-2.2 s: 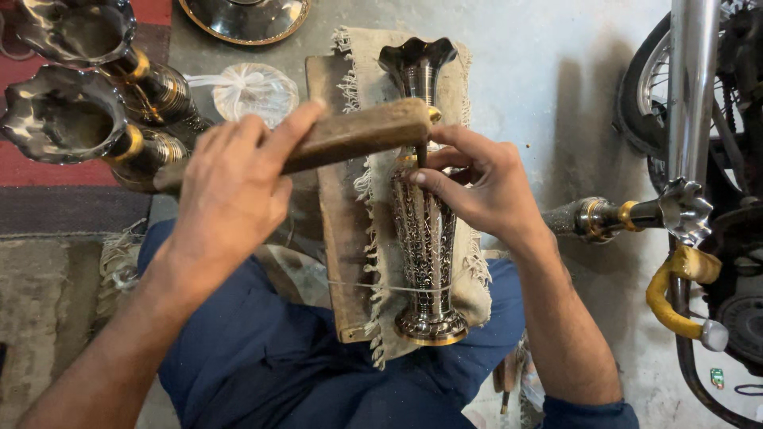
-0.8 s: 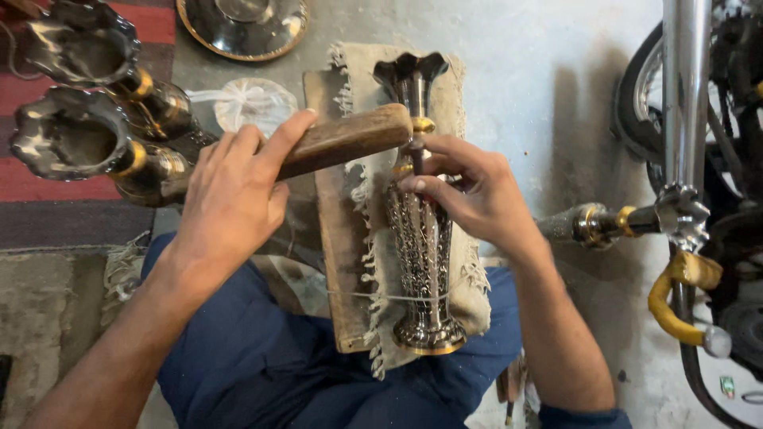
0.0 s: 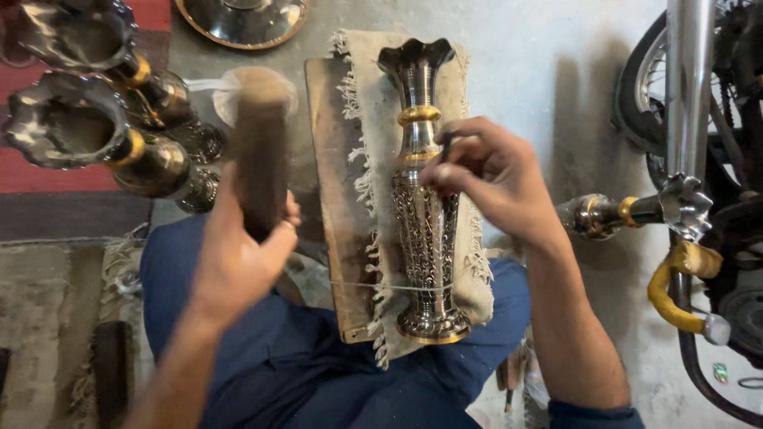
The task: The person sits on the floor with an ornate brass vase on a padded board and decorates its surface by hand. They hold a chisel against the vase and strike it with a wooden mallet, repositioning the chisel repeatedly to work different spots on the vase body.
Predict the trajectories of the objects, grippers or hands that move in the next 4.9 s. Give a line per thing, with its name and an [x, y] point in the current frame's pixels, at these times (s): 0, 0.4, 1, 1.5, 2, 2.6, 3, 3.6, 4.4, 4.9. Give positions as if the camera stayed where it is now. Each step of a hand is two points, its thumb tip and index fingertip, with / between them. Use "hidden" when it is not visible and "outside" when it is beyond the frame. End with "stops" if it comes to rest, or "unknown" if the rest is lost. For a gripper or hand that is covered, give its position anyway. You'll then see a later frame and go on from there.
wooden mallet stick: [262, 179] [292, 193] [285, 165] [302, 183] [299, 171] [301, 170] [300, 162] [300, 150] [285, 180] [291, 280]
small metal chisel: [442, 157] [418, 157] [413, 164] [413, 165] [410, 163] [409, 165] [408, 167] [420, 154] [417, 138] [488, 160]
left hand: [292, 223]/[276, 157] [307, 231]/[290, 190] [294, 209]/[274, 139] [295, 210]/[295, 133] [294, 202]/[295, 128] [292, 197]/[293, 124] [293, 200]/[293, 122] [297, 193]/[288, 111] [279, 221]/[270, 158] [333, 300]/[327, 244]
right hand: [440, 172]/[437, 136] [417, 177]/[414, 133] [415, 182]/[411, 140] [416, 185]/[411, 139] [414, 185]/[410, 139] [412, 186]/[403, 143] [414, 186]/[404, 144] [420, 172]/[420, 130] [427, 152]/[415, 119] [484, 171]/[483, 132]

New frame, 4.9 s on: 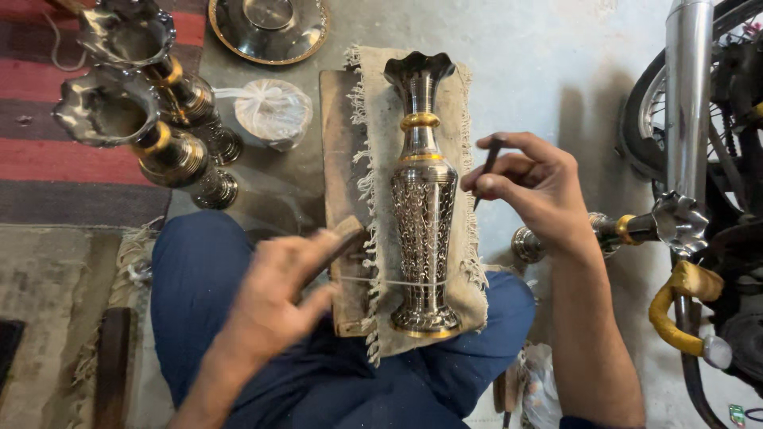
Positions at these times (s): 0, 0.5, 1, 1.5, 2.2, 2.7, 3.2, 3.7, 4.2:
wooden mallet stick: [292, 274] [288, 282] [293, 254] [306, 195] [310, 180] [307, 171] [302, 178] [289, 157] [305, 153]
small metal chisel: [486, 170] [428, 165] [410, 172] [404, 172] [401, 171] [405, 173] [408, 174] [408, 174] [408, 167]
left hand: [331, 297]/[328, 240] [391, 327]/[446, 311] [302, 288]/[286, 254] [302, 226]/[287, 175] [299, 215]/[295, 142] [298, 216]/[308, 144] [295, 206]/[302, 135] [297, 194]/[300, 123] [307, 211]/[304, 130]
right hand: [482, 180]/[482, 144] [431, 184]/[423, 149] [413, 190]/[404, 153] [404, 193]/[392, 155] [407, 191]/[394, 154] [411, 193]/[398, 156] [414, 193]/[400, 158] [417, 193]/[401, 157] [415, 183]/[407, 144]

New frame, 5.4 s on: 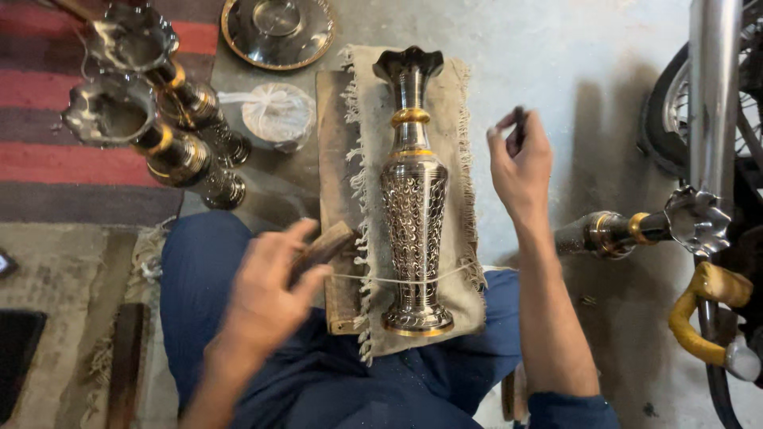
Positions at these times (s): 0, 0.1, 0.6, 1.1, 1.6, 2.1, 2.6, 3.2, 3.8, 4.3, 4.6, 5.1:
wooden mallet stick: [286, 276] [280, 292] [280, 292] [280, 292] [296, 256] [313, 138] [317, 135] [313, 122] [324, 122] [346, 111] [311, 120] [315, 133]
small metal chisel: [517, 131] [502, 155] [526, 245] [453, 203] [450, 204] [453, 200] [458, 193] [455, 194] [452, 194] [451, 194] [446, 196] [457, 185]
left hand: [325, 281]/[316, 233] [392, 314]/[399, 295] [452, 349]/[464, 340] [412, 326]/[417, 311] [296, 293]/[297, 255] [317, 150]/[370, 101] [304, 169]/[348, 91] [310, 147]/[363, 86] [318, 147]/[369, 90] [325, 150]/[368, 82] [324, 135]/[367, 84] [345, 193]/[351, 148]
right hand: [491, 129]/[503, 127] [489, 154]/[492, 151] [524, 243]/[531, 230] [442, 212]/[454, 187] [439, 213]/[458, 183] [448, 210]/[462, 181] [447, 203]/[471, 170] [447, 205]/[469, 174] [441, 201]/[464, 165] [439, 206]/[456, 176] [437, 203]/[457, 175] [443, 198]/[459, 160]

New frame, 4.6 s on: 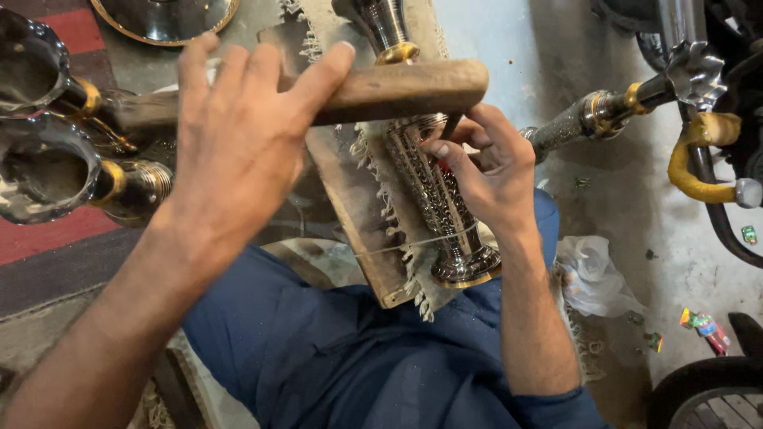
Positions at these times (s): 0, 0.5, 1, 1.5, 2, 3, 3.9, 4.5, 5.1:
wooden mallet stick: [304, 101] [306, 115] [326, 71] [311, 104] [318, 91] [306, 99] [341, 55] [295, 167] [307, 136]
small metal chisel: [447, 132] [455, 117] [444, 129] [439, 126] [438, 127] [435, 126] [450, 134] [442, 120] [425, 121]
left hand: [304, 111]/[346, 32] [350, 168]/[343, 117] [309, 139]/[303, 40] [291, 124]/[327, 45] [302, 129]/[327, 38] [280, 117]/[325, 34] [311, 90]/outside [346, 206]/[320, 153] [289, 190]/[283, 112]
right hand: [439, 143]/[452, 107] [444, 136]/[450, 89] [436, 146]/[444, 101] [436, 144]/[447, 91] [433, 146]/[437, 98] [432, 145]/[438, 88] [436, 152]/[454, 112] [438, 140]/[437, 97] [423, 141]/[423, 93]

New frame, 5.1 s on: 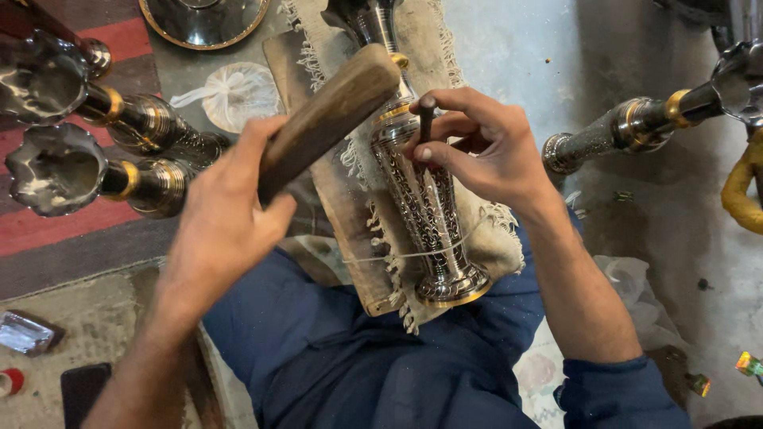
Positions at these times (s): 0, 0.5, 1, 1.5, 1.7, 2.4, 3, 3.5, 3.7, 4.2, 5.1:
wooden mallet stick: [298, 143] [308, 90] [293, 111] [287, 67] [288, 81] [284, 90] [306, 79] [271, 90] [293, 76] [269, 214] [253, 119]
small metal chisel: [426, 129] [421, 128] [418, 132] [415, 129] [415, 128] [417, 129] [438, 129] [440, 131] [489, 110] [406, 128] [401, 125]
left hand: [286, 192]/[279, 120] [279, 155]/[301, 60] [277, 144]/[298, 56] [281, 142]/[296, 47] [273, 142]/[294, 50] [277, 133]/[286, 35] [284, 138]/[300, 32] [257, 109]/[333, 36] [259, 154]/[265, 59] [338, 229]/[307, 192] [281, 193]/[230, 107]
right hand: [424, 149]/[423, 100] [420, 150]/[420, 101] [418, 150]/[416, 104] [415, 149]/[412, 99] [415, 149]/[408, 104] [418, 149]/[411, 102] [431, 149]/[437, 107] [434, 150]/[444, 107] [481, 116]/[491, 86] [413, 150]/[391, 108] [407, 147]/[389, 95]

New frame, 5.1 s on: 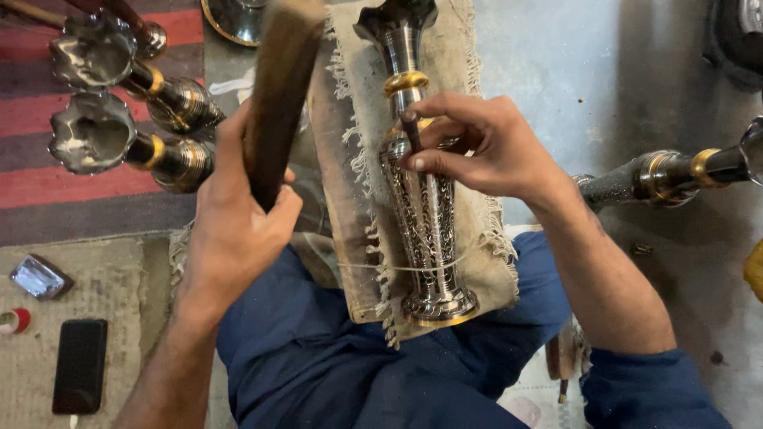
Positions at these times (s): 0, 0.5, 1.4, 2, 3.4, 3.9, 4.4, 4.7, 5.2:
wooden mallet stick: [274, 113] [303, 144] [303, 134] [294, 139] [290, 126] [265, 213] [270, 193] [264, 170] [290, 173]
small metal chisel: [415, 141] [415, 140] [415, 138] [412, 140] [477, 103] [390, 143] stops
left hand: [289, 186]/[255, 100] [281, 182]/[296, 108] [280, 171]/[287, 90] [273, 174]/[291, 98] [277, 180]/[275, 97] [328, 231]/[295, 189] [295, 229]/[266, 194] [295, 210]/[259, 168] [292, 207]/[265, 138]
right hand: [418, 163]/[408, 110] [419, 159]/[413, 111] [419, 158]/[409, 109] [418, 161]/[403, 113] [466, 114]/[467, 78] [404, 163]/[375, 121] [400, 159]/[374, 118] [401, 161]/[368, 119] [401, 162]/[368, 122]

